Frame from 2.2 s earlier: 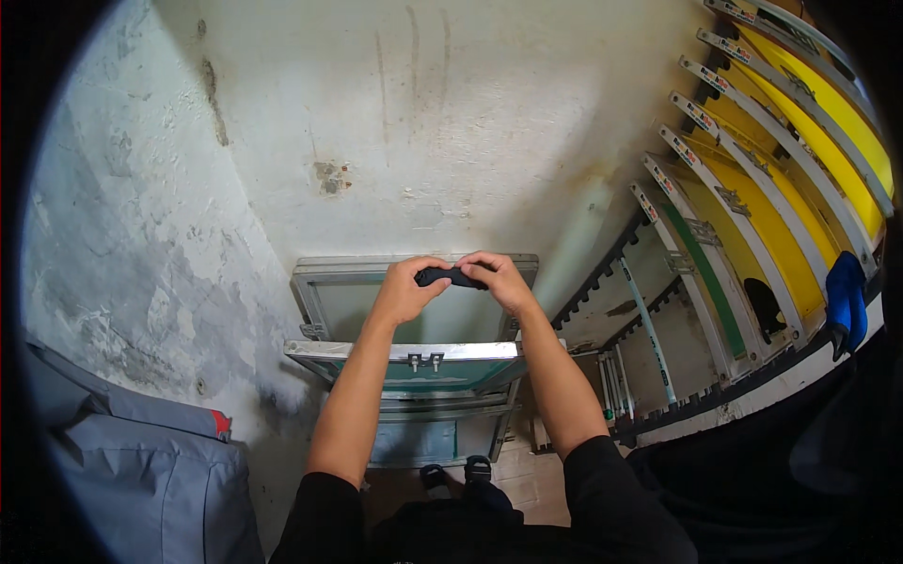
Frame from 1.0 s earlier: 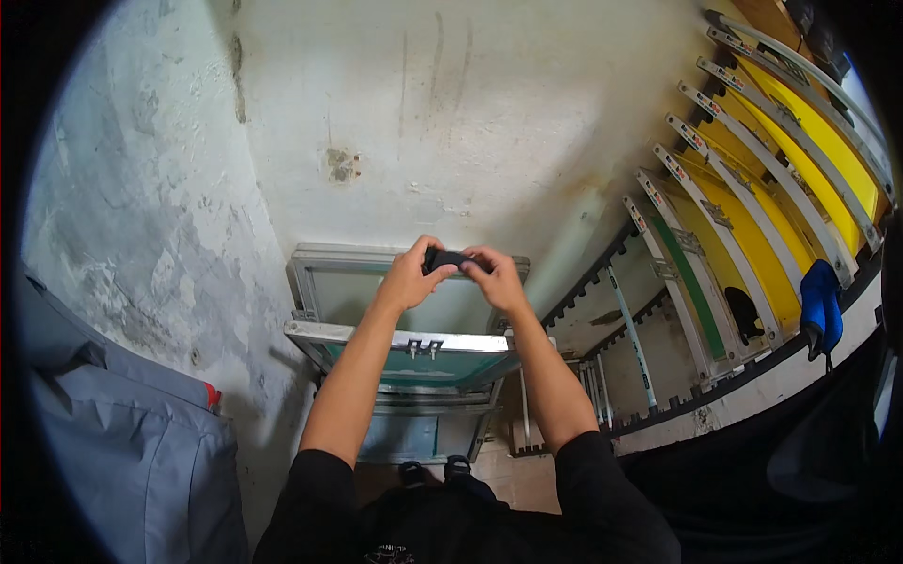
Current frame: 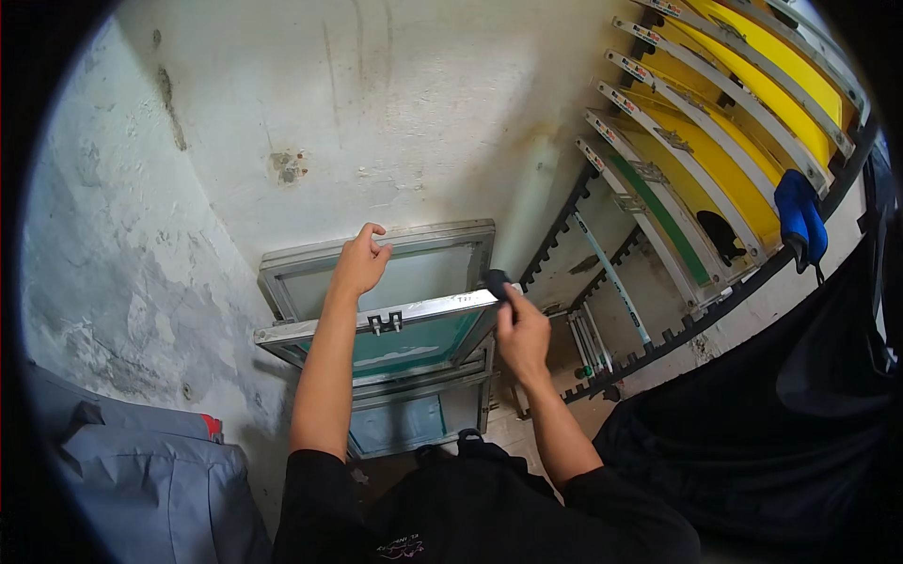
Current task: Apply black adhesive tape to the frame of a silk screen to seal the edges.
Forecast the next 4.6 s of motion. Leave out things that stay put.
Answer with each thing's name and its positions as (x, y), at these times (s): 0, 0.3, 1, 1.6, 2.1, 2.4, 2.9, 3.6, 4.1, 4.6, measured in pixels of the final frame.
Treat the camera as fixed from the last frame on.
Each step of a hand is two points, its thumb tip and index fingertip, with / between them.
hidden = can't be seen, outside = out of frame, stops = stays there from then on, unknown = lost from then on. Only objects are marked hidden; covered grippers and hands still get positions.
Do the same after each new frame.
black cloth-like wad: (497, 285) (440, 298) (424, 300) (423, 292) (390, 290) (388, 287) (498, 271) (467, 279) (421, 292) (411, 296)
left hand: (389, 248)/(382, 235) (397, 250)/(391, 239) (389, 249)/(384, 242) (388, 249)/(383, 243) (361, 229)/(358, 228) (326, 267)/(315, 275) (323, 264)/(313, 272) (349, 274)/(339, 282) stops
right hand: (502, 305)/(503, 286) (448, 324)/(449, 303) (437, 324)/(436, 307) (431, 313)/(433, 295) (395, 319)/(393, 290) (397, 315)/(392, 287) (511, 283)/(504, 265) (482, 293)/(476, 274) (445, 310)/(437, 289) (436, 315)/(429, 294)

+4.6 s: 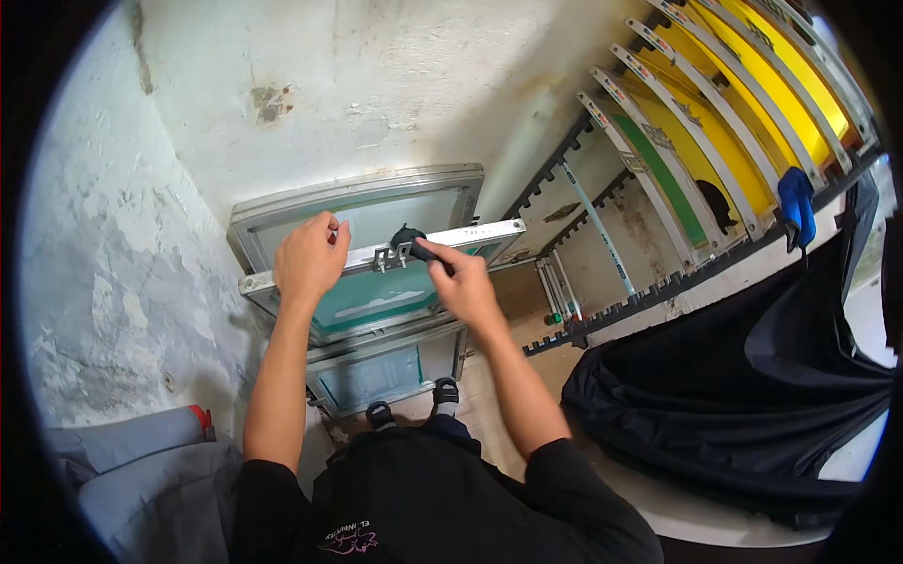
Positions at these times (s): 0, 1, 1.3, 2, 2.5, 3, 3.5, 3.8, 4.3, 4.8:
black cloth-like wad: (412, 243) (412, 237) (513, 222) (336, 270) (389, 227) (363, 252) (359, 252) (359, 258) (418, 213) (393, 245)
left hand: (346, 226)/(334, 233) (336, 219)/(324, 227) (330, 223)/(316, 222) (330, 226)/(311, 228) (329, 223)/(311, 227) (328, 221)/(312, 229) (327, 221)/(311, 225) (325, 223)/(309, 228) (326, 223)/(312, 230) (332, 220)/(318, 227)
right hand: (439, 263)/(431, 240) (430, 257)/(428, 234) (524, 226)/(522, 217) (352, 266)/(336, 262) (407, 231)/(395, 228) (378, 252)/(386, 247) (381, 237)/(366, 231) (368, 238)/(380, 249) (420, 222)/(423, 214) (380, 267)/(382, 246)

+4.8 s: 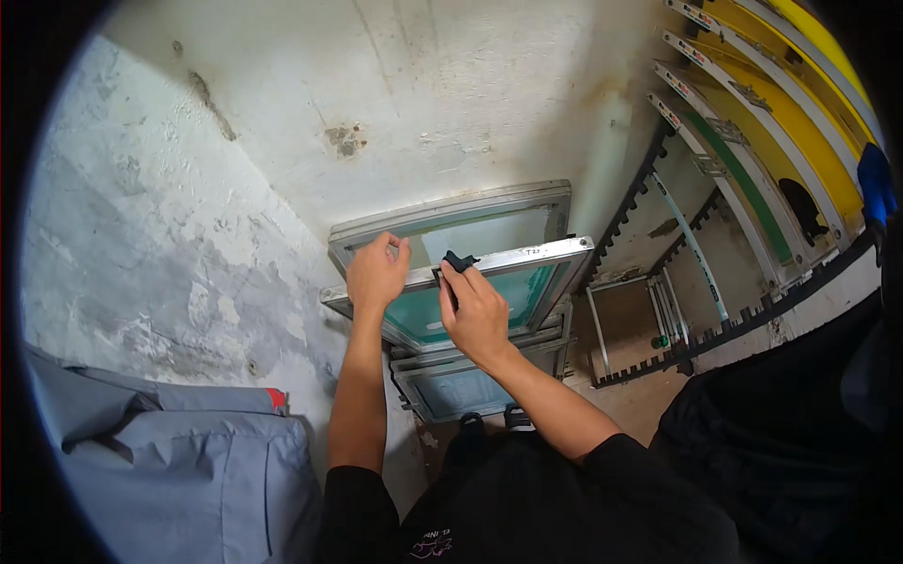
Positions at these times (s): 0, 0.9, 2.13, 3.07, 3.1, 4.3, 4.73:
black cloth-like wad: (456, 266) (459, 269) (466, 277) (563, 262) (566, 262) (538, 239) (523, 249)
right hand: (444, 286)/(445, 267) (460, 290)/(461, 281) (465, 303)/(466, 292) (562, 262)/(559, 262) (568, 260)/(566, 259) (544, 259)/(548, 239) (530, 269)/(527, 247)

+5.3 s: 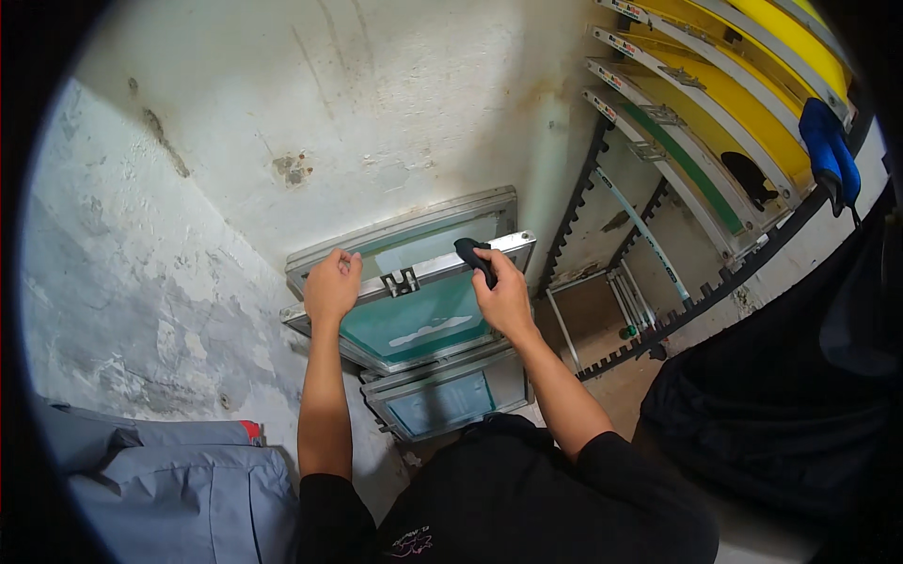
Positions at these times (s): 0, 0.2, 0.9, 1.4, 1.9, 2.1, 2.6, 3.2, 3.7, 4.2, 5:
black cloth-like wad: (473, 255) (476, 258) (482, 262) (430, 285) (485, 265) (450, 280) (484, 274) (488, 262) (485, 263) (492, 263) (495, 261)
aluminium silk screen with green mesh: (415, 310) (416, 314) (414, 317) (414, 323) (417, 325) (416, 324) (419, 325) stops
left hand: (357, 256)/(348, 263) (360, 261)/(351, 267) (364, 266)/(355, 272) (366, 270)/(358, 275) (365, 272)/(358, 278) (365, 272)/(357, 278) (364, 274)/(355, 280) (365, 279)/(356, 285) stops
right hand: (480, 272)/(480, 253) (479, 274)/(481, 256) (485, 281)/(488, 263) (444, 303)/(440, 283) (494, 284)/(490, 263) (471, 297)/(463, 277) (502, 294)/(500, 272) (506, 272)/(505, 258) (501, 275)/(509, 260) (508, 273)/(513, 265) (508, 274)/(514, 265)

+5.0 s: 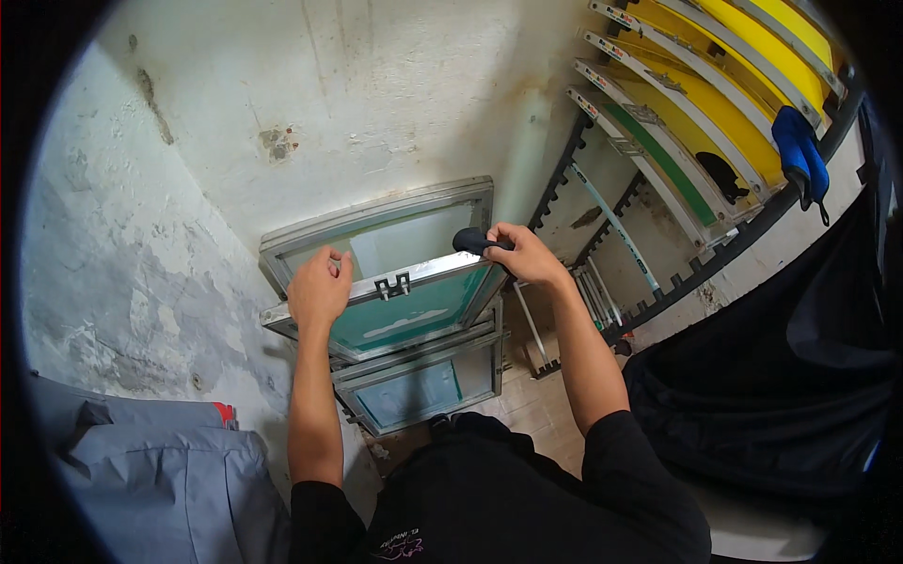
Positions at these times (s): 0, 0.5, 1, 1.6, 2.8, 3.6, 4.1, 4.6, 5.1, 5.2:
black cloth-like wad: (476, 243) (474, 242) (475, 236) (482, 235) (478, 243) (478, 246) (554, 229) (503, 241) (538, 243) (527, 247)
right hand: (488, 256)/(494, 248) (486, 258)/(494, 248) (484, 248)/(495, 248) (490, 250)/(502, 245) (484, 260)/(498, 251) (488, 261)/(499, 253) (555, 245)/(559, 242) (513, 253)/(519, 246) (542, 246)/(543, 240) (532, 252)/(534, 244)

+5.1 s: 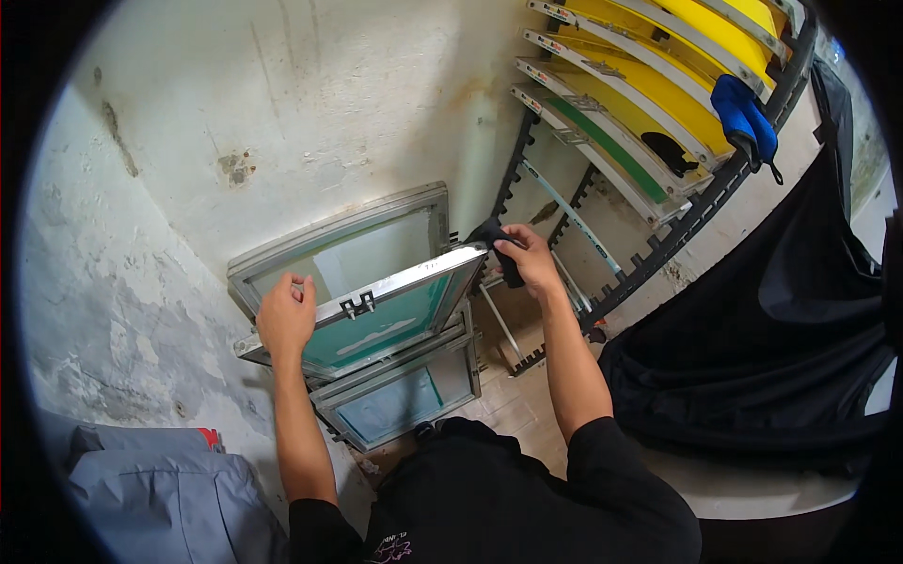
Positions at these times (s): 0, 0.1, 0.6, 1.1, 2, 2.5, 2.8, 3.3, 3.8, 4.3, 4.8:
black cloth-like wad: (494, 240) (483, 244) (483, 244) (483, 235) (421, 255) (455, 243) (392, 271) (351, 287) (328, 295) (329, 307) (328, 304)
right hand: (498, 242)/(499, 236) (488, 249)/(490, 241) (485, 249)/(486, 242) (490, 243)/(491, 238) (426, 276)/(424, 256) (468, 257)/(458, 244) (412, 286)/(396, 275) (374, 292)/(351, 290) (347, 296)/(327, 300) (345, 291)/(343, 300) (342, 285)/(341, 294)

